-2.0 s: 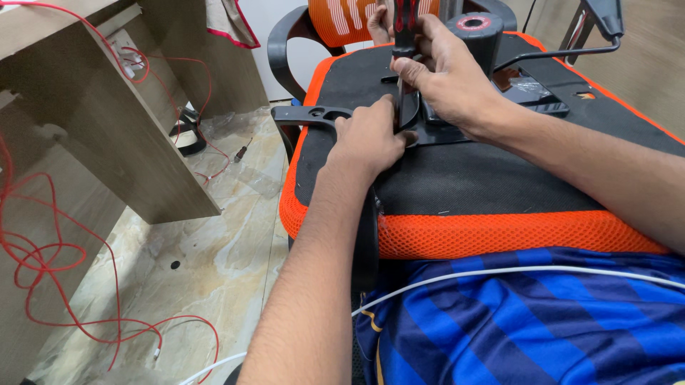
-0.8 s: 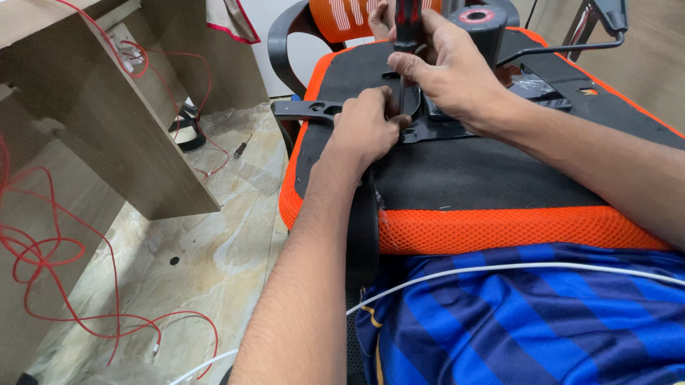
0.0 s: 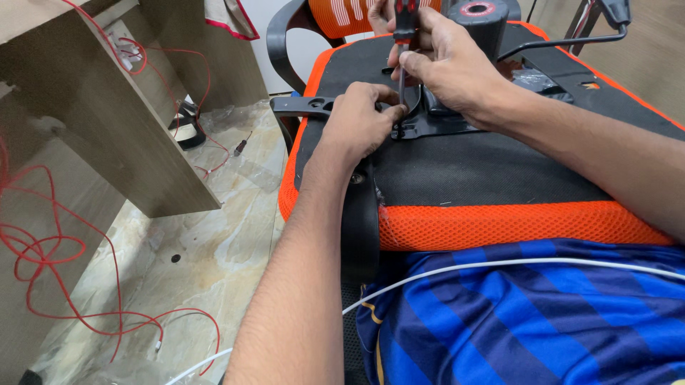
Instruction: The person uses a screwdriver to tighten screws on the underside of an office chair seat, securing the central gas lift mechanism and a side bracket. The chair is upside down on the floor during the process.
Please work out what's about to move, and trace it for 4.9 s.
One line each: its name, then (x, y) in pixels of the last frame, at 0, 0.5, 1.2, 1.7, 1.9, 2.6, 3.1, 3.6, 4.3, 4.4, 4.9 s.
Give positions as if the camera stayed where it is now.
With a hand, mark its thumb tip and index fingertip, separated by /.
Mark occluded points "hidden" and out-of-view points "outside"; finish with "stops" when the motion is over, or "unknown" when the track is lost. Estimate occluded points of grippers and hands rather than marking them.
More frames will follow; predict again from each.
left hand: (404, 111)/(399, 104) (404, 110)/(401, 105) (408, 113)/(398, 110) (408, 112)/(398, 109) (409, 115)/(394, 112) (409, 114)/(400, 104) (410, 118)/(397, 113) (411, 116)/(395, 111) (408, 135)/(404, 122) (408, 138)/(401, 125) (417, 106)/(400, 113)
right hand: (401, 60)/(388, 29) (399, 61)/(393, 23) (391, 73)/(391, 52) (392, 70)/(393, 48) (396, 68)/(393, 35) (404, 62)/(397, 26) (397, 69)/(392, 32) (399, 72)/(393, 34) (404, 66)/(386, 27) (405, 62)/(389, 24) (409, 58)/(394, 18)

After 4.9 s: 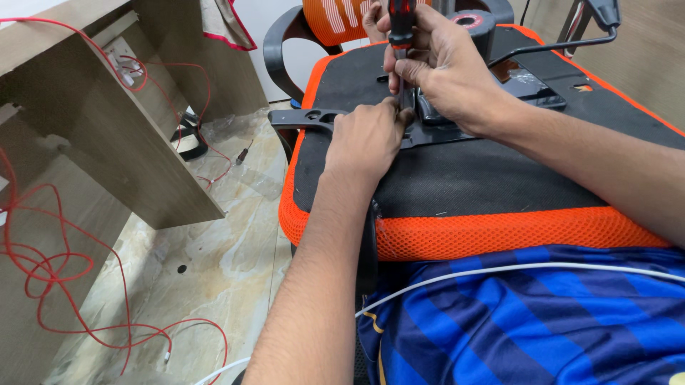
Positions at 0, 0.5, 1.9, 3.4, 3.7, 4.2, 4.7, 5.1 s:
red and black screwdriver: (401, 36) (397, 34) (385, 86) (382, 100) (381, 112) (383, 108) stops
left hand: (408, 112)/(392, 119) (461, 155)/(432, 150) (391, 143)/(381, 111) (376, 140)/(370, 121) (382, 147)/(371, 133) (383, 140)/(370, 133) stops
right hand: (396, 66)/(379, 28) (404, 60)/(382, 13) (395, 127)/(397, 118) (388, 135)/(392, 120) (384, 136)/(396, 120) (396, 139)/(400, 124) (395, 140)/(402, 127) (391, 141)/(392, 129)

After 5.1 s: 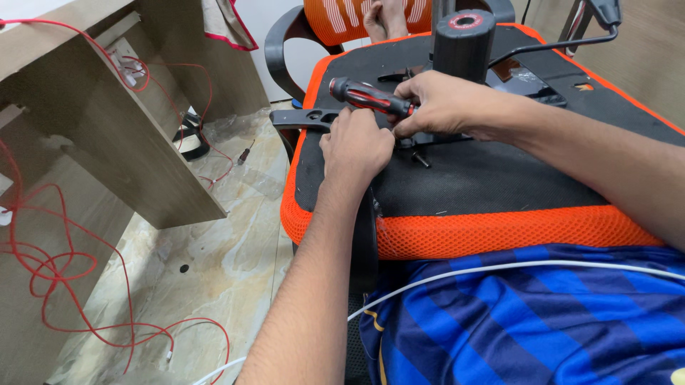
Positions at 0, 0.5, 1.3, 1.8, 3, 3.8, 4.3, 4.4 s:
left hand: (381, 134)/(371, 125) (384, 131)/(375, 127) (388, 127)/(383, 127) (392, 132)/(387, 132) (388, 137)/(387, 132) (387, 132)/(385, 128) (383, 126)/(379, 127) (385, 127)/(379, 126)

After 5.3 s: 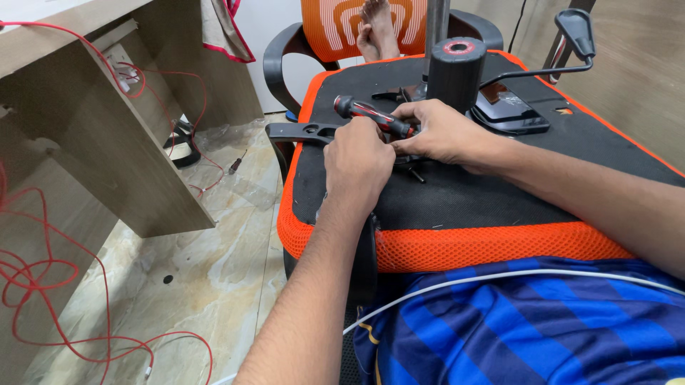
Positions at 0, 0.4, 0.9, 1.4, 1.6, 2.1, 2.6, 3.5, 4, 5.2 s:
red and black screwdriver: (385, 121) (385, 121) (414, 34) (405, 41) (405, 39) (399, 45) (398, 47) (389, 44) (382, 40) (408, 44)
left hand: (383, 145)/(381, 146) (383, 144)/(381, 145) (373, 140)/(390, 118) (378, 142)/(391, 122) (378, 140)/(389, 121) (399, 133)/(397, 124) (397, 128)/(394, 121) (403, 131)/(398, 124) (391, 131)/(393, 131) (389, 140)/(399, 125)
right hand: (390, 152)/(387, 134) (388, 148)/(386, 133) (413, 46)/(400, 27) (397, 66)/(398, 26) (397, 64)/(396, 24) (387, 72)/(394, 27) (385, 76)/(394, 30) (386, 79)/(385, 59) (390, 75)/(379, 65) (388, 78)/(389, 64)

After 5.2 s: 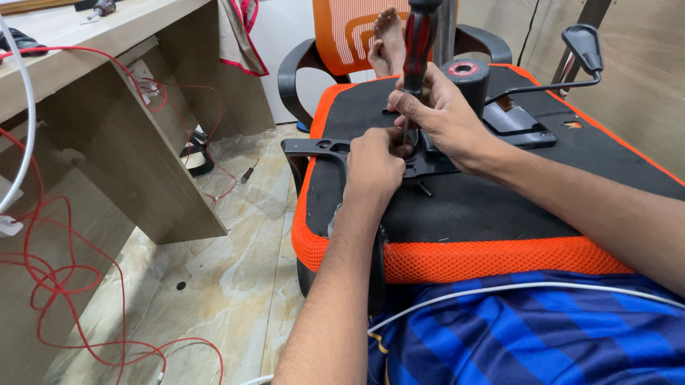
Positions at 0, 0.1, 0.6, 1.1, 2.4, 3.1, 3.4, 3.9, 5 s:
red and black screwdriver: (415, 62) (418, 62) (403, 66) (410, 69) (395, 68) (402, 71) (402, 74) (394, 71) (423, 63)
right hand: (396, 95)/(397, 81) (401, 91)/(391, 82) (391, 97)/(393, 84) (391, 101)/(393, 81) (403, 89)/(387, 82) (390, 99)/(398, 78) (404, 90)/(388, 83) (400, 97)/(383, 88) (395, 105)/(391, 98)

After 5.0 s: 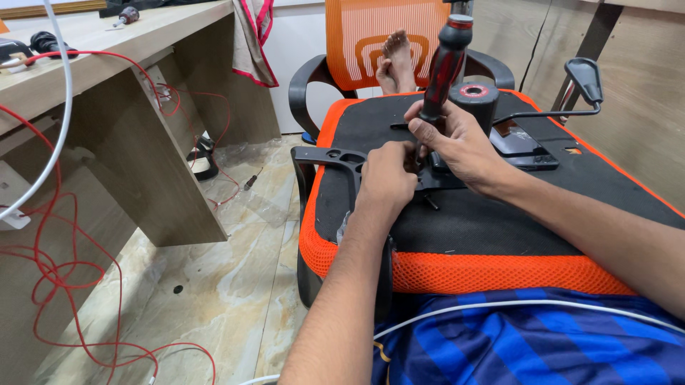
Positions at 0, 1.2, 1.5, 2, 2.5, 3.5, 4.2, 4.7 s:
red and black screwdriver: (440, 86) (410, 83) (409, 86) stops
left hand: (406, 171)/(416, 154) (409, 161)/(412, 154) (412, 165)/(410, 161) (420, 166)/(412, 154) (416, 162)/(411, 159) (413, 161)/(409, 158) stops
right hand: (411, 124)/(407, 116) (413, 111)/(399, 107) (399, 122)/(410, 109) (401, 118)/(403, 112) (399, 125)/(408, 112) (400, 126)/(406, 112) (412, 120)/(397, 110) (414, 117)/(397, 104)

